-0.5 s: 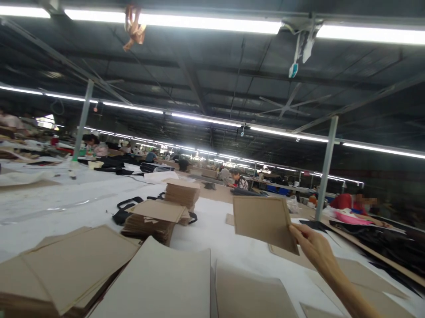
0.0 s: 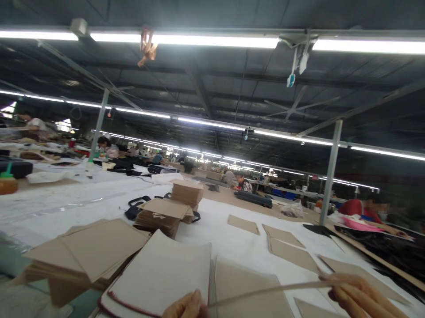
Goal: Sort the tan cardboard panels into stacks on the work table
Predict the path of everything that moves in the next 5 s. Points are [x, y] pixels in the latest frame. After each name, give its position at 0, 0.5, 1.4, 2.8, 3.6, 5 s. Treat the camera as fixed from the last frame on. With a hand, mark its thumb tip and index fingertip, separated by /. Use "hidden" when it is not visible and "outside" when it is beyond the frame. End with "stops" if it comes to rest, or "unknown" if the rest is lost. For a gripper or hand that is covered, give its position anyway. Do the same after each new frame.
tan cardboard panel: [253, 243] [240, 302] [174, 266] [170, 272] [168, 284] [166, 281]

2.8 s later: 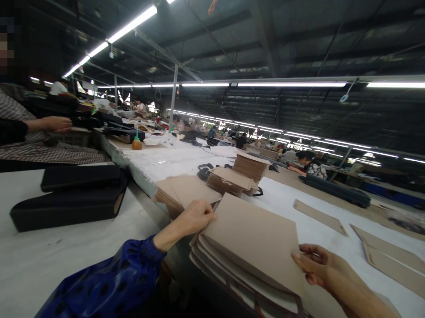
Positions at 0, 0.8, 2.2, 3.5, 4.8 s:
tan cardboard panel: [256, 238] [251, 246] [245, 241] stops
left hand: [216, 216]/[210, 222] [213, 220]/[208, 223] [211, 219]/[207, 223] [211, 220]/[209, 224] [259, 270]/[258, 253]
right hand: [289, 249]/[299, 248] [281, 256]/[289, 249] [279, 258]/[281, 255] [278, 256]/[282, 255] [280, 258]/[288, 251]

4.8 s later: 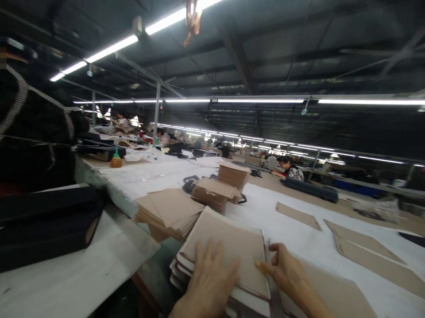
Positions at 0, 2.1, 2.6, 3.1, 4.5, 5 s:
tan cardboard panel: [229, 252] [277, 271] [267, 277] [266, 277] [325, 284] [301, 278]
left hand: [241, 277]/[241, 260] [250, 281]/[248, 257] unknown

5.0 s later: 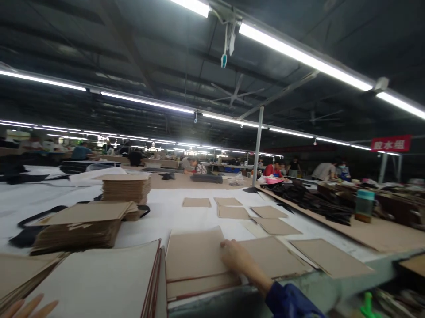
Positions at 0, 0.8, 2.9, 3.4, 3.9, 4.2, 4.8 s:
tan cardboard panel: [197, 202] [197, 202] [198, 191] [209, 200] [179, 240] [152, 258] [96, 284]
right hand: [229, 258]/[224, 248] [223, 226]/[222, 225] [213, 190]/[213, 193] [232, 203]/[234, 215] [222, 231]/[217, 224] [199, 231]/[193, 222] [150, 257]/[161, 245]

